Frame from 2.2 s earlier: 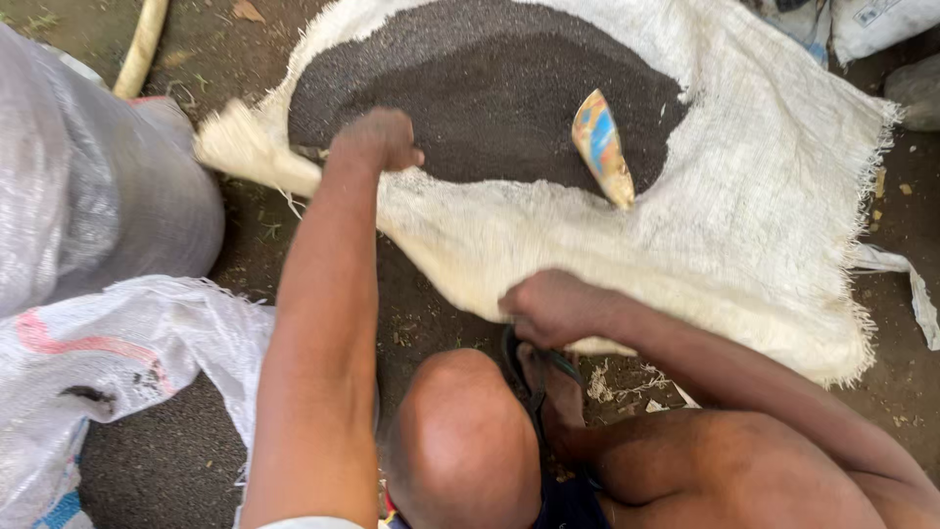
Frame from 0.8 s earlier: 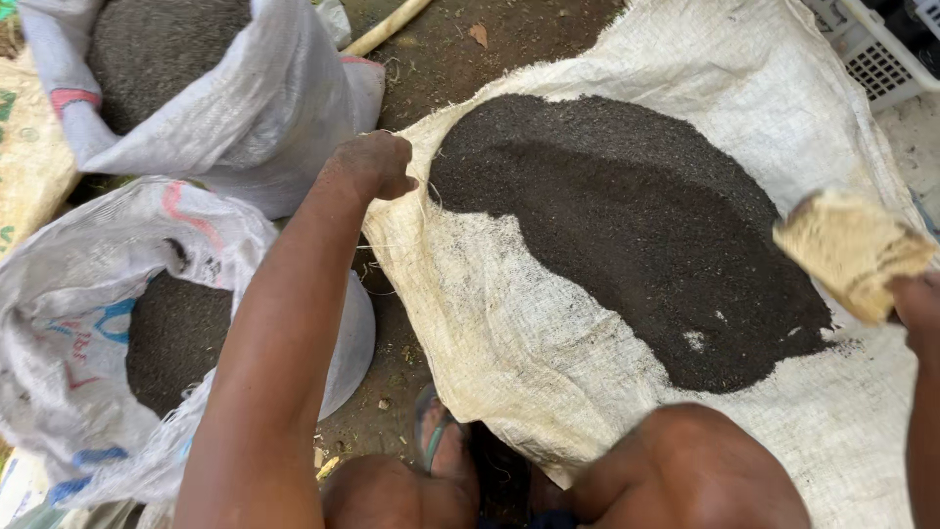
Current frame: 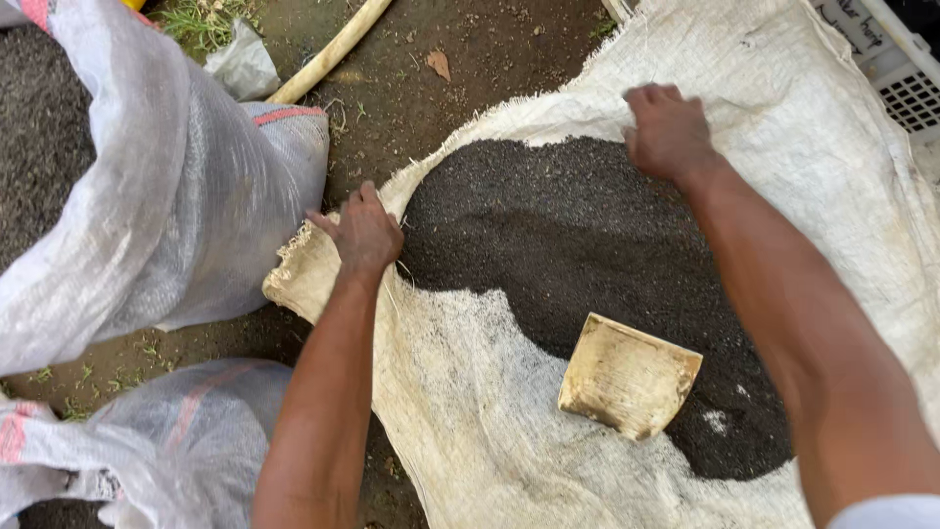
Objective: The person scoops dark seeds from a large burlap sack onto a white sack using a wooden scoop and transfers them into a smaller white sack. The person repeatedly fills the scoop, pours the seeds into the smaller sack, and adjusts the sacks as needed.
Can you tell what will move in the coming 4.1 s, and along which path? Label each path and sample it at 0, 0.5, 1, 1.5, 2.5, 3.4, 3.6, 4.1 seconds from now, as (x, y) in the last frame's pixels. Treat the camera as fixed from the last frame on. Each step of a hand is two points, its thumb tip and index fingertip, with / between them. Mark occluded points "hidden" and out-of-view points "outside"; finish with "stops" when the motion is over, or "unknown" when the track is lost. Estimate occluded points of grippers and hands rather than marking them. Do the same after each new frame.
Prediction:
tan scoop: (630, 376) (630, 376) (630, 376) (630, 376) (630, 376) (813, 477) (824, 489) (811, 415)
frayed white woven sack sheet: (617, 294) (617, 277) (611, 286) (620, 335) (681, 373) stops
pile of dark seeds: (580, 257) (595, 249) (598, 249) (627, 269) (607, 270) stops
left hand: (382, 223)/(370, 192) (445, 258)/(444, 249) (428, 257)/(436, 258) (466, 248)/(470, 262) (349, 207)/(312, 167) (650, 352)/(691, 319) (657, 320)/(680, 316) (621, 279)/(614, 249)
right hand: (626, 134)/(631, 98) (624, 139)/(612, 119) (616, 144)/(619, 148) (644, 148)/(637, 152) (620, 195)/(601, 162) (816, 476)/(851, 461) (846, 509)/(872, 489) (816, 430)/(848, 399)

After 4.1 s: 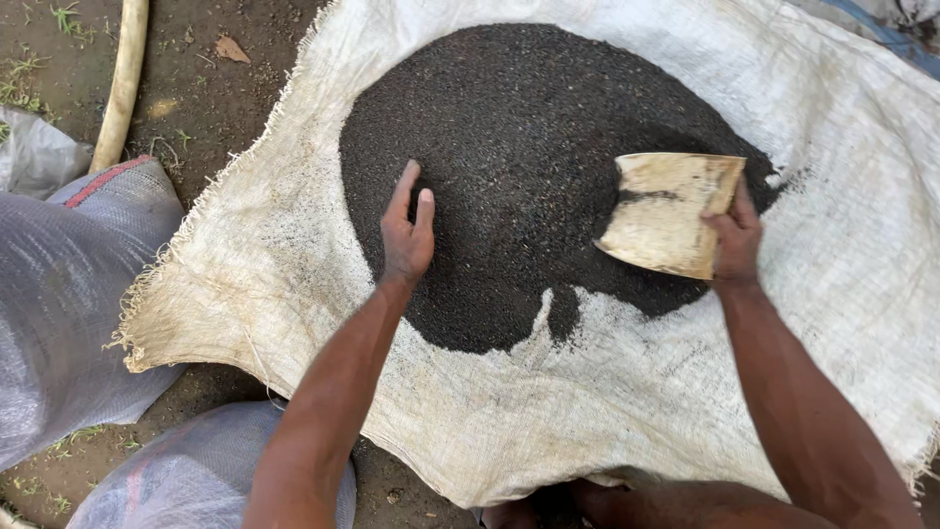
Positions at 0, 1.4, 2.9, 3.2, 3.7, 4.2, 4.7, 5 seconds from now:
tan scoop: (671, 213) (509, 225) outside outside (455, 236) (646, 183) (518, 160) (470, 175)
left hand: (428, 189)/(414, 161) (400, 214)/(406, 173) outside outside (386, 314)/(364, 275) (361, 172)/(350, 156) (387, 157)/(379, 134) (407, 169)/(409, 151)
right hand: (706, 218)/(727, 169) (582, 216)/(554, 196) outside outside (540, 187)/(525, 117) (687, 188)/(700, 135) (557, 167)/(557, 114) (516, 178)/(507, 133)

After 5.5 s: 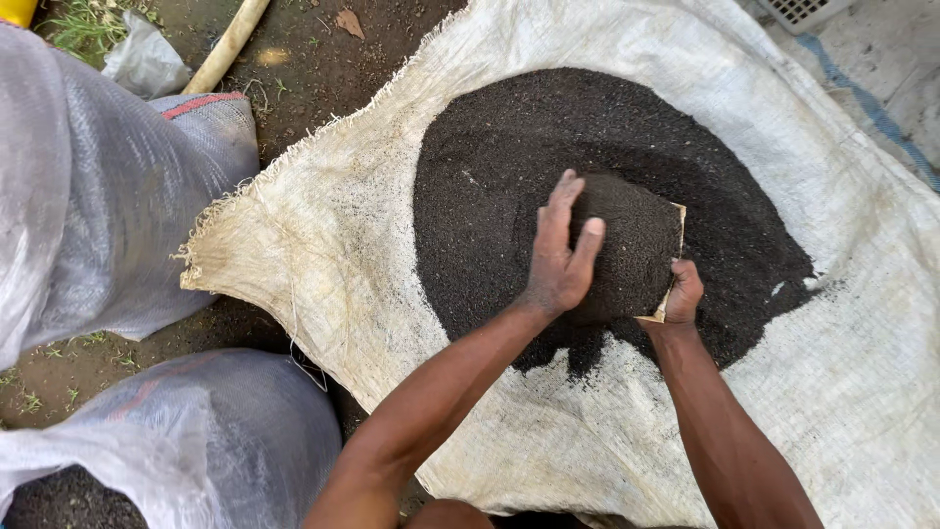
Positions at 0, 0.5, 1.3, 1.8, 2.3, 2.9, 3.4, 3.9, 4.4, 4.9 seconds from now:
tan scoop: (632, 253) (571, 266) outside outside (588, 279) (714, 343) (612, 303) (607, 299) (538, 307) (11, 526)
pile of dark seeds: (595, 213) (595, 213) (595, 213) (595, 213) (595, 213) (595, 213) (620, 223) (582, 224) stops
left hand: (593, 222)/(576, 181) (447, 266)/(459, 232) outside outside (416, 317)/(432, 268) (503, 253)/(500, 230) (560, 268)/(545, 242) (541, 272)/(528, 229) (368, 377)/(366, 311) outside
right hand: (672, 261)/(646, 234) (636, 267)/(607, 249) outside outside (644, 284)/(634, 195) (747, 357)/(764, 318) (632, 316)/(652, 272) (655, 302)/(634, 281) (602, 302)/(571, 279) outside

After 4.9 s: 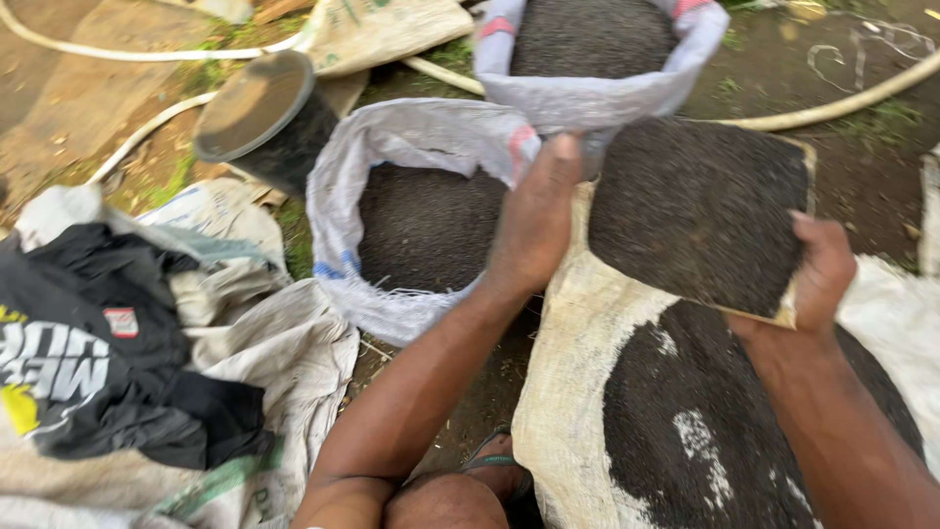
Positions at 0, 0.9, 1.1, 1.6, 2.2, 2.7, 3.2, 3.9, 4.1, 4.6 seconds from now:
tan scoop: (702, 217) (823, 279) (902, 509) outside outside outside outside (830, 371) (680, 255) (464, 196)
pile of dark seeds: (742, 419) (742, 419) (742, 419) (742, 419) (764, 525) (760, 493) stops
left hand: (563, 151)/(580, 155) (790, 231)/(766, 177) (911, 381)/(888, 348) (888, 423)/(889, 408) outside outside/(929, 504) (913, 483)/(889, 444) (717, 292)/(689, 245) (490, 193)/(499, 192) (373, 180)/(370, 188)
right hand: (798, 221)/(756, 197) (904, 307)/(939, 241) outside outside outside outside outside (925, 412)/(879, 351) (767, 253)/(725, 226) (443, 226)/(463, 124)

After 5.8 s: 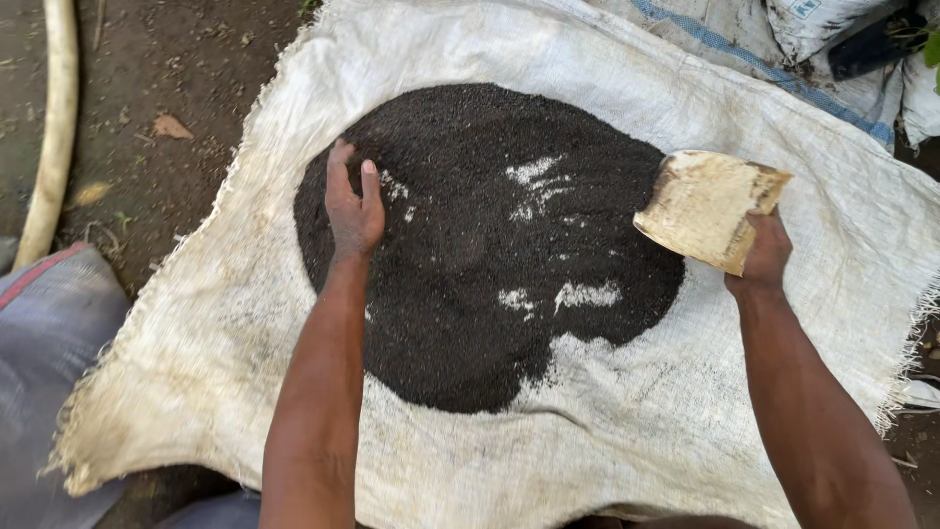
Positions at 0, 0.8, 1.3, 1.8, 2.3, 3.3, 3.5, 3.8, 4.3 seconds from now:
tan scoop: (709, 207) (537, 136) (489, 183) (253, 369) outside (691, 360) (767, 350) stops
left hand: (370, 164)/(352, 144) (459, 114)/(452, 97) (410, 182)/(400, 146) (335, 344)/(313, 335) (335, 521)/(313, 501) (254, 277)/(203, 261) (245, 226)/(200, 204) (328, 159)/(260, 126) (348, 149)/(341, 146)
right hand: (752, 215)/(754, 184) (562, 138)/(574, 101) (539, 175)/(518, 160) (338, 241)/(298, 222) outside (678, 329)/(641, 299) (695, 299)/(694, 281) (588, 93)/(626, 29) (513, 73)/(529, 58)

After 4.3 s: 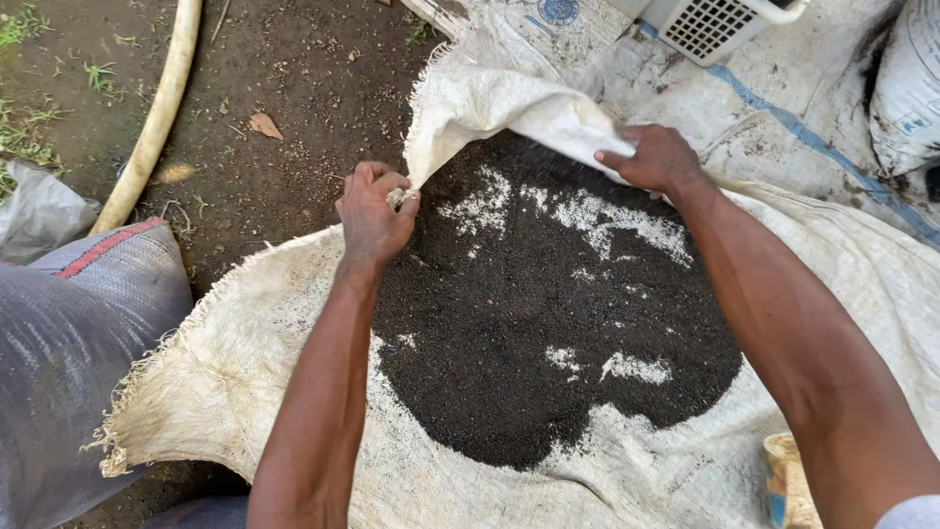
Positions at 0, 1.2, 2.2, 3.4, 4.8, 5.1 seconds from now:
tan scoop: (787, 482) (787, 482) (787, 482) (787, 482) (719, 364) (727, 352)
frayed white woven sack sheet: (543, 331) (614, 365) (588, 360) (532, 375) (546, 364) (537, 351)
left hand: (417, 197)/(411, 192) (494, 294)/(429, 240) (533, 324)/(513, 288) (563, 438)/(546, 410) outside (432, 325)/(426, 314)
right hand: (598, 153)/(616, 138) (798, 273)/(852, 219) (920, 360)/(929, 383) (770, 513)/(691, 462) (769, 361)/(779, 336) (787, 335)/(778, 310)

